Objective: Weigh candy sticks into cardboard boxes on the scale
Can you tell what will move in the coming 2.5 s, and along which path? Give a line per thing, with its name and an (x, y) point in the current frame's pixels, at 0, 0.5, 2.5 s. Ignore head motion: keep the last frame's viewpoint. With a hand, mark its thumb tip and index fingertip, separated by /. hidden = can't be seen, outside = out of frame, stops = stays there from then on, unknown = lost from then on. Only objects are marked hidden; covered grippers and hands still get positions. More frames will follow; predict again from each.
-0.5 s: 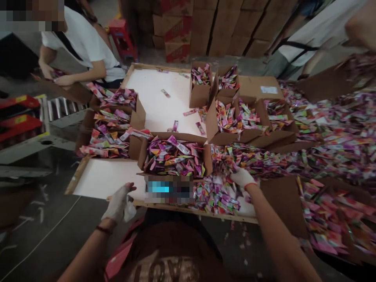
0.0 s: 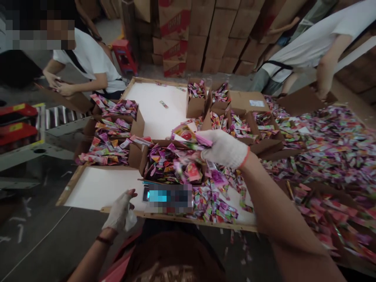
left hand: (134, 189)/(135, 190) (127, 187)/(129, 189) unknown

